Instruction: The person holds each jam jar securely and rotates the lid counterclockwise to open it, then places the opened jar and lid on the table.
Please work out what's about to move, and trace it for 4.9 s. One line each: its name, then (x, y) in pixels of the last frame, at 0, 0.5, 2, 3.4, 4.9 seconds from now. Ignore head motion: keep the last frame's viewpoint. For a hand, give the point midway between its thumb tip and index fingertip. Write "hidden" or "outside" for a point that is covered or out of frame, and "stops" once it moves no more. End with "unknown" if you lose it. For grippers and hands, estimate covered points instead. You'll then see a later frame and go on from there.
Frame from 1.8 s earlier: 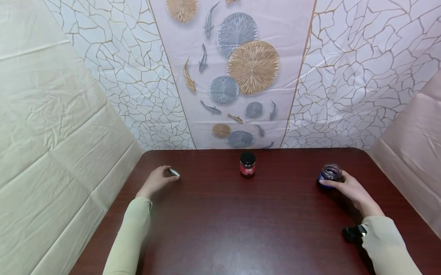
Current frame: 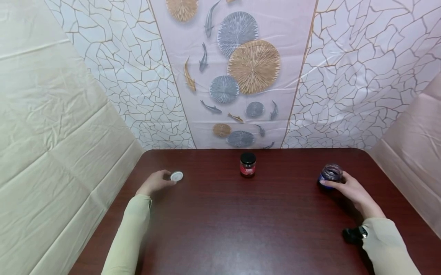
left hand: (178, 177) (179, 177) (192, 165) (210, 171) (213, 173)
right hand: (332, 174) (332, 176) (326, 161) (272, 161) (252, 161)

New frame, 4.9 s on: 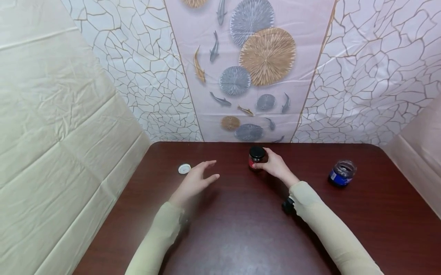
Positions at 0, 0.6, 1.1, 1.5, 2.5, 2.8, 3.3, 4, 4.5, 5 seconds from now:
jam jar with red label: (256, 160) (257, 160) (257, 160) (257, 161) (265, 151) (265, 152) (266, 155) (268, 160) (267, 165) (265, 169)
black jar lid: (257, 152) (257, 152) (257, 152) (258, 153) (266, 142) (266, 143) (268, 146) (270, 151) (268, 155) (266, 158)
right hand: (261, 156) (258, 159) (257, 160) (258, 160) (264, 151) (264, 152) (265, 155) (267, 161) (265, 165) (265, 169)

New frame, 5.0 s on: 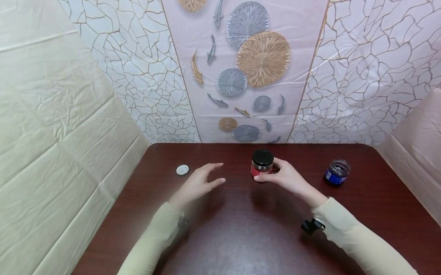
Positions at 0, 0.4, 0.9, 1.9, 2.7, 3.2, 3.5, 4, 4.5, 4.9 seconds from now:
jam jar with red label: (262, 168) (260, 171) (260, 174) (257, 180) (254, 187) (254, 189) (253, 190) (254, 193) stops
black jar lid: (263, 157) (261, 160) (260, 162) (255, 168) (251, 174) (250, 176) (249, 178) (249, 181) stops
right hand: (261, 169) (261, 172) (261, 174) (257, 181) (252, 188) (252, 190) (251, 192) (251, 193) stops

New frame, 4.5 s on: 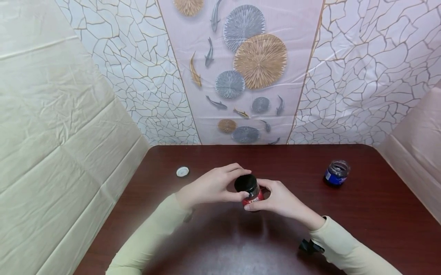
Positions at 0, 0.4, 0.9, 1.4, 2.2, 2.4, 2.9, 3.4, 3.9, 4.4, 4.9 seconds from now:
black jar lid: (245, 183) (246, 183) (247, 183) (249, 183) (248, 181) (248, 179) (252, 184) (250, 191) (250, 190) (251, 184) (251, 184)
right hand: (248, 197) (250, 196) (250, 195) (252, 193) (252, 189) (252, 188) (254, 194) (253, 200) (253, 200) (254, 195) (255, 196)

